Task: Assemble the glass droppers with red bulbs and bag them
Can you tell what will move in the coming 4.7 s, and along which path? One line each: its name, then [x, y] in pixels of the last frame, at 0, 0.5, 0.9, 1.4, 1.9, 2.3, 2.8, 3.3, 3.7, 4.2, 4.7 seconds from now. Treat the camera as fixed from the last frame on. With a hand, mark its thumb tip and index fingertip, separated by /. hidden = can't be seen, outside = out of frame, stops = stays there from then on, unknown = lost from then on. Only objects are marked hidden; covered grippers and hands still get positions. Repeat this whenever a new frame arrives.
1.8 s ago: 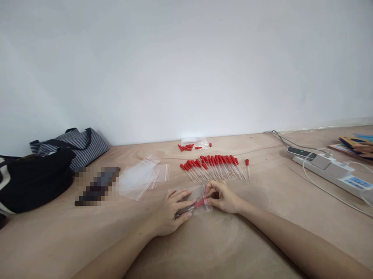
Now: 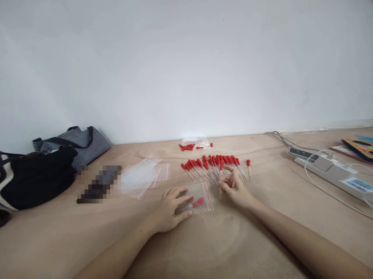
glass dropper with red bulb: [221, 178] [221, 181] [217, 182] [213, 189] [201, 194] [193, 200] stops
glass dropper with red bulb: hidden hidden hidden hidden hidden hidden hidden [204, 166] [216, 174] [219, 182] [209, 187]
left hand: [191, 214]/[194, 198] [189, 211]/[193, 198] [188, 211]/[194, 198] [189, 211]/[191, 186] [189, 211]/[191, 187] [188, 211]/[191, 187] [188, 211]/[191, 189] [187, 212]/[192, 199] [188, 212]/[193, 198] [188, 211]/[194, 197] [188, 210]/[192, 188]
right hand: [219, 183]/[222, 169] [221, 174]/[227, 174] [215, 183]/[222, 180] [217, 186]/[216, 183] [208, 191]/[211, 183] [202, 195]/[205, 192] [212, 177]/[211, 177] [202, 172]/[201, 165] [214, 175]/[215, 157] [220, 174]/[225, 174] [213, 182]/[219, 183]

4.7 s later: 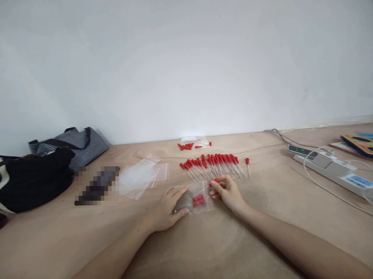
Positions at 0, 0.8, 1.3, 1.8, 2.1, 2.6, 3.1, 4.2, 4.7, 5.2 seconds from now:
glass dropper with red bulb: [207, 186] [194, 192] [190, 194] [190, 194] [190, 194] [190, 194] [190, 194] hidden hidden hidden
glass dropper with red bulb: hidden hidden hidden [214, 165] [216, 164] [221, 178] [213, 182] [202, 188] [194, 193] [190, 194]
left hand: [187, 210]/[191, 188] [187, 210]/[190, 188] [188, 211]/[191, 192] [187, 210]/[190, 196] [187, 210]/[191, 196] unknown
right hand: [211, 181]/[218, 182] [201, 192]/[197, 197] [213, 176]/[213, 177] [212, 163]/[215, 167] [213, 159]/[215, 164] [220, 174]/[227, 162] [217, 177]/[220, 173] [208, 190]/[207, 189] [203, 189]/[205, 192] [206, 193]/[202, 196]

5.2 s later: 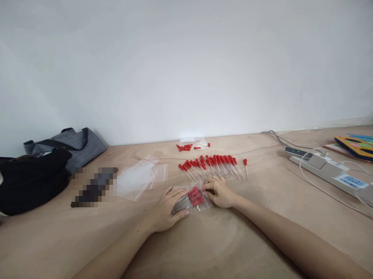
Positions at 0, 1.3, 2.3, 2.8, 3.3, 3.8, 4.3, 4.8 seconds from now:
clear zip bag: [192, 198] [192, 199] [192, 199] [191, 198] [190, 198] [190, 198] [189, 199] [184, 195]
glass dropper with red bulb: hidden [211, 171] [215, 187] [204, 196] [196, 203] [191, 207] hidden hidden
left hand: [188, 212]/[191, 192] [187, 212]/[191, 193] [187, 211]/[191, 192] [187, 210]/[189, 190] [187, 210]/[190, 190] [188, 212]/[191, 192] [180, 203]/[187, 194] [180, 198]/[180, 201]
right hand: [205, 193]/[201, 197] [212, 176]/[212, 170] [215, 182]/[220, 178] [211, 186]/[211, 187] [204, 201]/[207, 201] [200, 202]/[206, 199] [204, 208]/[199, 197] [193, 202]/[194, 200]

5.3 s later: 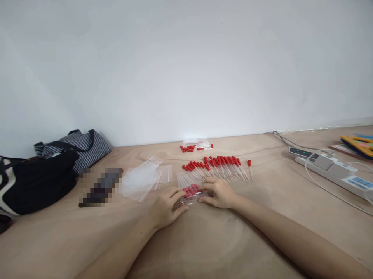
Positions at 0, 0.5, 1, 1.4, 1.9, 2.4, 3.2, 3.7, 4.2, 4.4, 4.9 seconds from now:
clear zip bag: [190, 188] [190, 188] [189, 187] [190, 186] [188, 184] [188, 185] [189, 190] [183, 180] [179, 172] stops
glass dropper with red bulb: hidden hidden hidden hidden hidden hidden [189, 172] [192, 173] [196, 179] [195, 178] [200, 184]
left hand: [187, 205]/[188, 196] [182, 200]/[186, 199] [182, 198]/[184, 200] [191, 196]/[191, 199] [190, 196]/[193, 198] [182, 196]/[185, 198] [193, 206]/[195, 195] [177, 190]/[184, 187] [176, 176]/[176, 171] [150, 173]/[146, 169] [148, 170]/[149, 170]
right hand: [200, 201]/[198, 192] [210, 199]/[200, 197] [204, 194]/[203, 195] [199, 195]/[201, 197] [194, 196]/[197, 198] [199, 195]/[200, 197] [196, 175]/[200, 178] [196, 175]/[198, 175] [195, 181]/[200, 181] [196, 178]/[199, 181] [207, 189]/[209, 191]

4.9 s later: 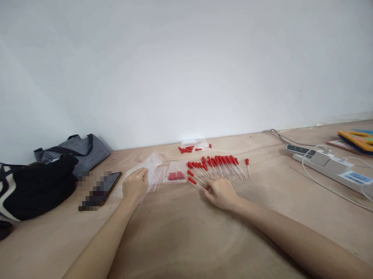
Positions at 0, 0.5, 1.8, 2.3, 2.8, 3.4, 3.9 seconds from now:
clear zip bag: [142, 176] [192, 201] [192, 202] [190, 202] [194, 206] [191, 205] [193, 202]
glass dropper with red bulb: [198, 184] [217, 194] [217, 182] [203, 202] [202, 207] [194, 210] [197, 207]
left hand: [146, 172]/[147, 173] [195, 219]/[195, 205] [199, 215]/[195, 188] [201, 217]/[201, 195] [190, 223]/[196, 203] [190, 223]/[198, 208] [190, 213]/[198, 203]
right hand: [205, 190]/[207, 192] [220, 194]/[223, 190] [220, 176]/[225, 175] [211, 201]/[208, 197] [211, 205]/[211, 205] [204, 207]/[202, 205] [206, 202]/[207, 205]

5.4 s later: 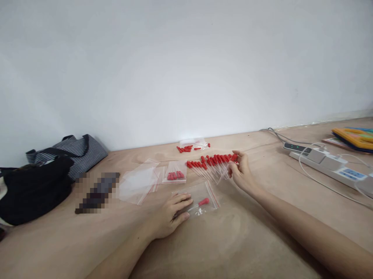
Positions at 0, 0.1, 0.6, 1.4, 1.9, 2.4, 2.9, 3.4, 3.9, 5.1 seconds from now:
glass dropper with red bulb: [226, 170] [230, 176] [209, 189] [196, 202] stops
glass dropper with red bulb: hidden hidden hidden hidden [197, 168] [225, 177] [206, 190] [196, 198] stops
glass dropper with red bulb: hidden hidden hidden hidden hidden hidden hidden hidden [211, 166] [219, 181]
left hand: [188, 215]/[196, 202] [188, 214]/[195, 202] [188, 215]/[192, 193] [188, 216]/[193, 198] [188, 217]/[194, 201] [188, 216]/[194, 196] [188, 215]/[191, 189] [188, 215]/[192, 189] [188, 216]/[195, 199] [188, 216]/[194, 199]
right hand: [230, 163]/[232, 153] [233, 169]/[236, 162] [216, 180]/[218, 179] [211, 179]/[209, 181] [195, 169]/[195, 164] [224, 172]/[231, 164] [212, 180]/[217, 179] [203, 193]/[201, 199] [211, 165]/[210, 165] [218, 176]/[223, 171]

